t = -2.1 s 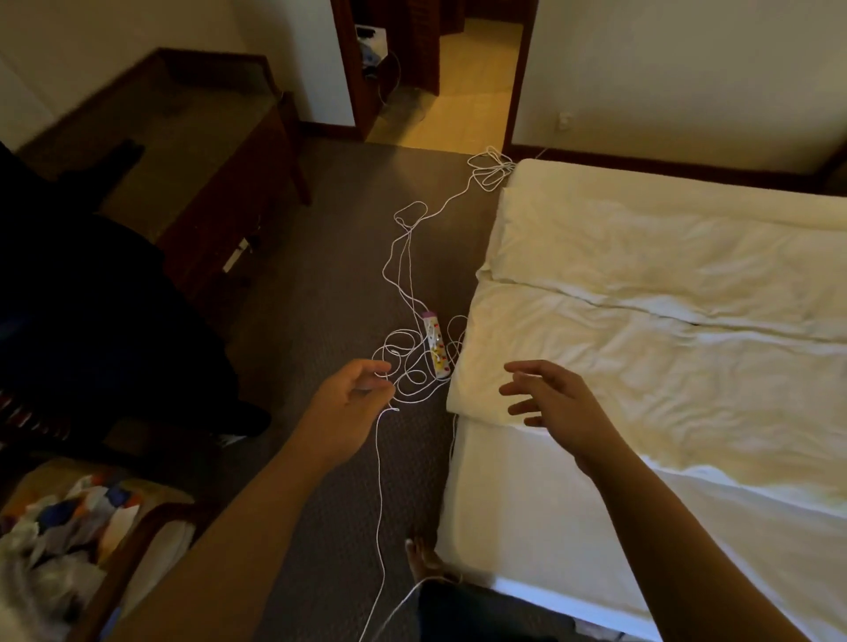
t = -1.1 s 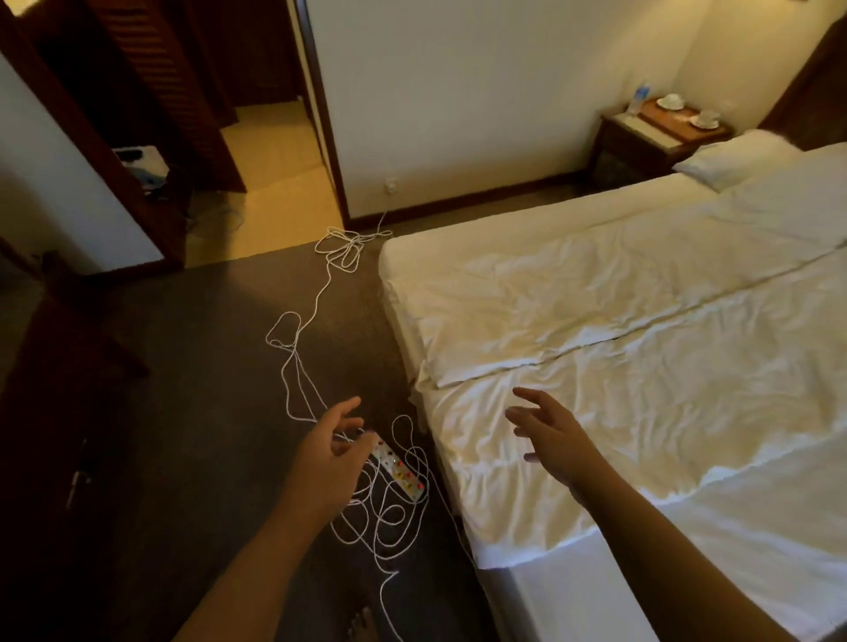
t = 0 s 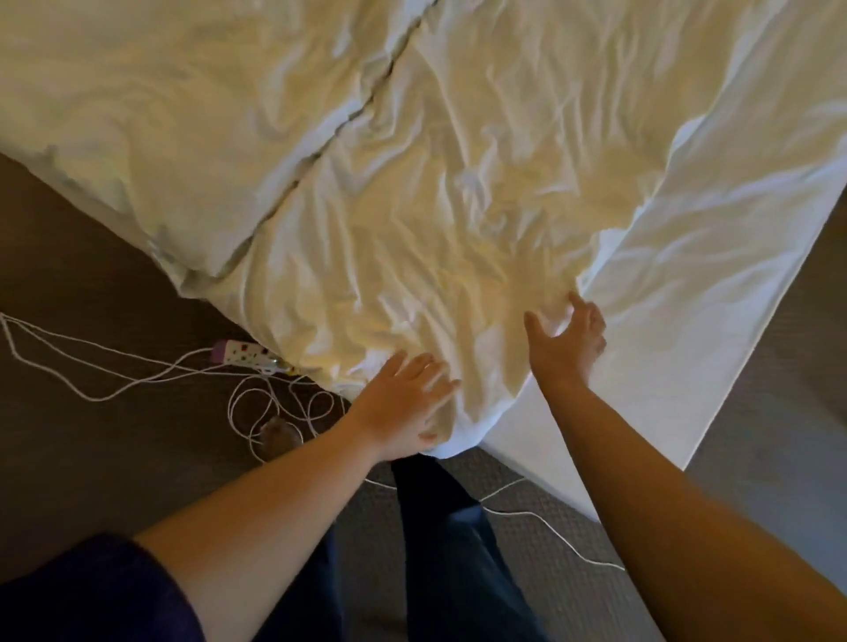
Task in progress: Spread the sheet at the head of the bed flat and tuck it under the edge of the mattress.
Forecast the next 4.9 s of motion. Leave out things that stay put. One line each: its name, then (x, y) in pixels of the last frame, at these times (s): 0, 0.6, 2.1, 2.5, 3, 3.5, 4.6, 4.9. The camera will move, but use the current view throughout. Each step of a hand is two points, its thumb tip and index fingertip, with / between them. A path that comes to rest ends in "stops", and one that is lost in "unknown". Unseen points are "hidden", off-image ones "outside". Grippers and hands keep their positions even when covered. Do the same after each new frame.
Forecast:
white duvet: (397, 146) (413, 179) (430, 0) outside outside outside (282, 50) (290, 64)
left hand: (441, 439)/(458, 375) (399, 391)/(438, 359) (221, 53)/(218, 41) outside outside outside (169, 118)/(151, 78) (190, 125)/(165, 80)
right hand: (526, 314)/(570, 293) (526, 306)/(536, 309) (512, 77)/(516, 84) outside outside outside (183, 137)/(195, 82) (194, 129)/(211, 86)

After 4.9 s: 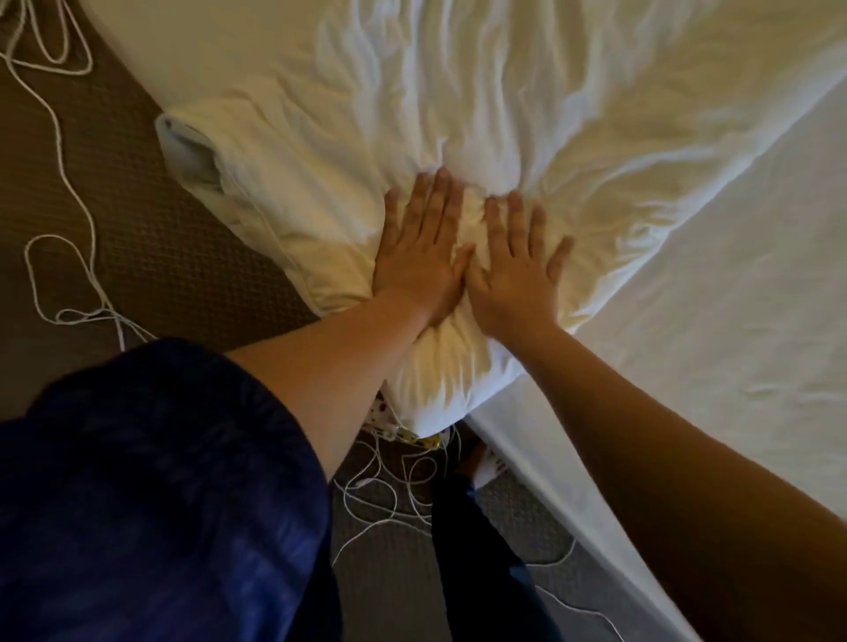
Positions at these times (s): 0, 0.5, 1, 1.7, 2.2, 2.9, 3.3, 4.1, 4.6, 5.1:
white duvet: (516, 132) (496, 173) (472, 130) (545, 101) (555, 95) (555, 97) (592, 44) (676, 12) outside outside
left hand: (467, 242)/(452, 184) (390, 169)/(378, 100) (341, 188)/(321, 115) (411, 143)/(417, 85) (377, 170)/(366, 97) (457, 171)/(458, 104) (469, 176)/(445, 95) (616, 127)/(596, 62) (692, 57)/outside outside
right hand: (472, 250)/(499, 200) (346, 402)/(365, 315) (361, 224)/(362, 160) (399, 273)/(415, 206) (541, 287)/(538, 226) (517, 228)/(546, 168) (559, 223)/(623, 184) (682, 112)/(712, 46) (715, 64)/outside outside

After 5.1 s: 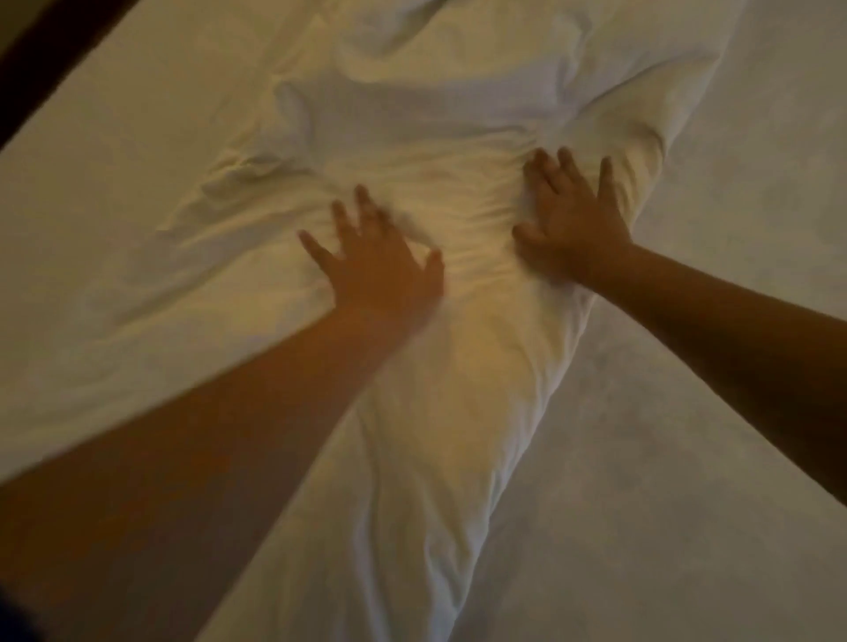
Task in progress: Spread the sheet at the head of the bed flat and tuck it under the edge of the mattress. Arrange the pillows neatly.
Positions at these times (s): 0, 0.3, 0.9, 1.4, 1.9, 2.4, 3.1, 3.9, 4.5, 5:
white duvet: (437, 225) (398, 270) (418, 275) (393, 321) (429, 338) (414, 372) (402, 375) (367, 382) (395, 310) (529, 63)
left hand: (435, 248)/(378, 201) (490, 383)/(456, 304) (412, 348)/(350, 284) (313, 429)/(245, 372) (136, 382)/(78, 326) (69, 458)/(18, 408) outside outside (43, 600)/outside unknown
right hand: (514, 221)/(537, 160) (475, 367)/(477, 290) (493, 297)/(534, 246) (448, 376)/(501, 301) (170, 308)/(165, 231) (168, 315)/(191, 249) (119, 333)/(149, 257) outside outside unknown

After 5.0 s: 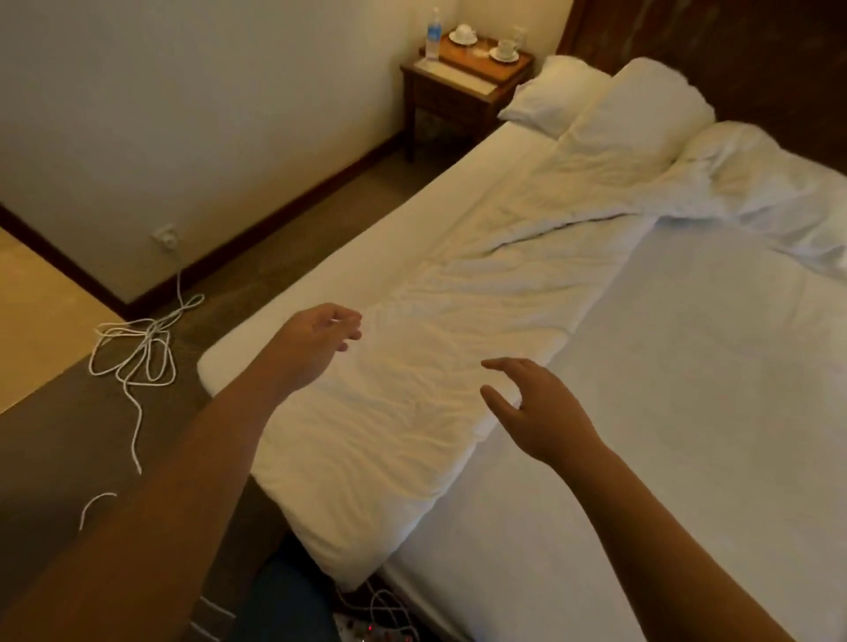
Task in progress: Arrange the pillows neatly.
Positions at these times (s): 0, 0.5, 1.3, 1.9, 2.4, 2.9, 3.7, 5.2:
white duvet: (536, 271) (536, 271) (536, 271) (536, 271) (536, 271) (536, 271) (536, 271) (573, 228)
left hand: (356, 320)/(362, 325) (35, 317)/(51, 310) outside outside outside outside outside (578, 177)/(582, 185)
right hand: (484, 388)/(481, 363) (220, 313)/(221, 293) outside outside outside outside outside (526, 207)/(532, 201)

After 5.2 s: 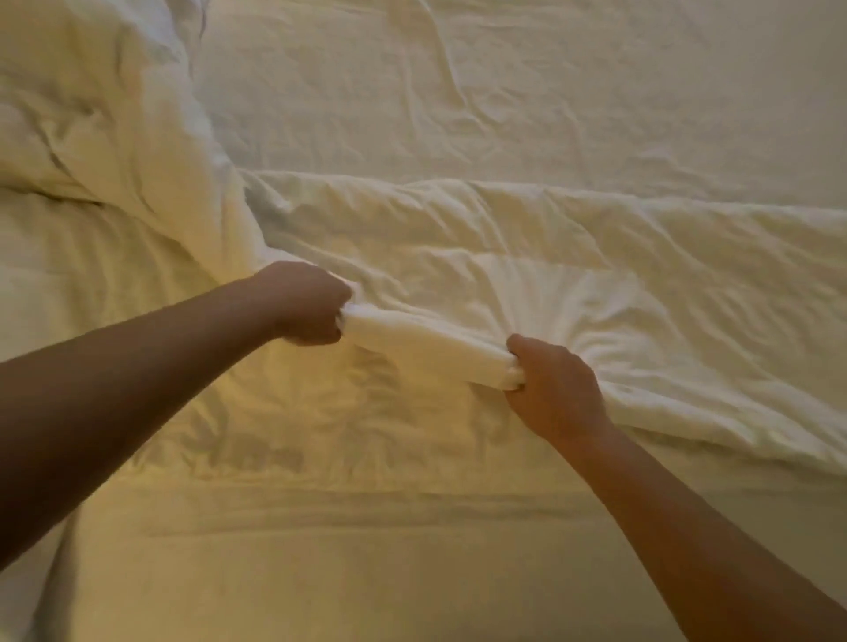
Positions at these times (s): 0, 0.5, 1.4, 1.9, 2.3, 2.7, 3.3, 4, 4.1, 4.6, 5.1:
white duvet: (423, 291) (394, 334) (402, 339) (395, 336) (399, 334) (411, 340) (424, 336) (516, 345) (516, 344) (541, 354) (595, 340)
left hand: (337, 325)/(339, 310) (315, 483)/(320, 468) (368, 300)/(341, 253) (326, 286)/(279, 251) (370, 274)/(336, 225) (412, 314)/(389, 274) (378, 402)/(356, 354) (484, 423)/(460, 379) (485, 423)/(448, 381) (592, 340)/(580, 297) (599, 303)/(580, 260)
right hand: (518, 382)/(519, 370) (495, 503)/(483, 475) (406, 288)/(430, 237) (427, 263)/(457, 215) (415, 268)/(448, 217) (403, 309)/(435, 272) (503, 389)/(529, 337) (590, 426)/(620, 376) (608, 420)/(645, 375) (610, 325)/(634, 281) (659, 299)/(676, 257)

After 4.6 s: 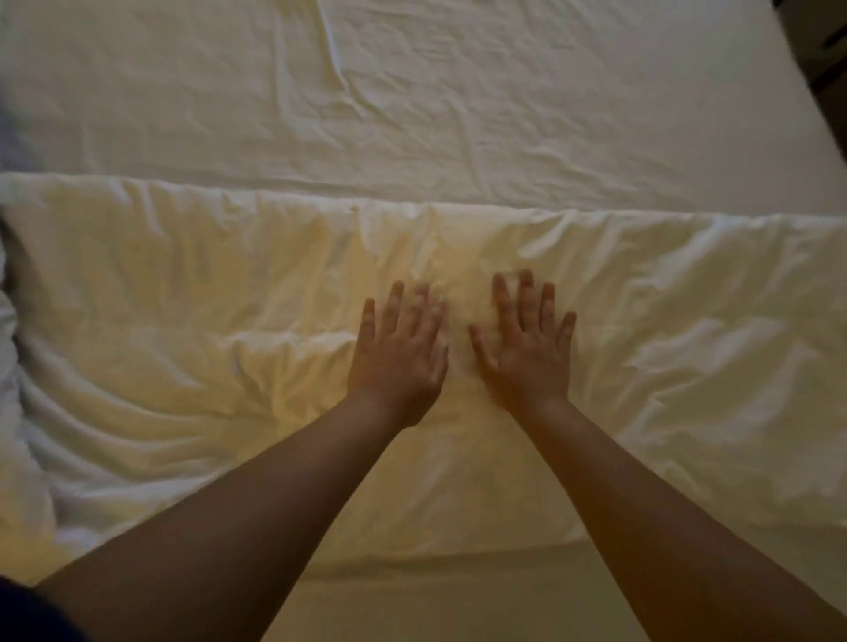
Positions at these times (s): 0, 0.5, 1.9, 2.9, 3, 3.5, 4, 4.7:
white duvet: (423, 364) (509, 351) (558, 364) (525, 326) (517, 312) (548, 311) (713, 387) (755, 364)
left hand: (448, 344)/(440, 294) (478, 304)/(459, 257) (483, 355)/(444, 320) (553, 264)/(539, 213) (536, 251)/(522, 207) (475, 262)/(436, 230) (830, 446)/(832, 394) outside/(844, 287)
right hand: (475, 327)/(503, 277) (542, 301)/(562, 256) (657, 363)/(694, 326) (539, 291)/(576, 223) (536, 278)/(576, 207) (663, 268)/(701, 233) (835, 456)/(843, 390) (844, 323)/outside

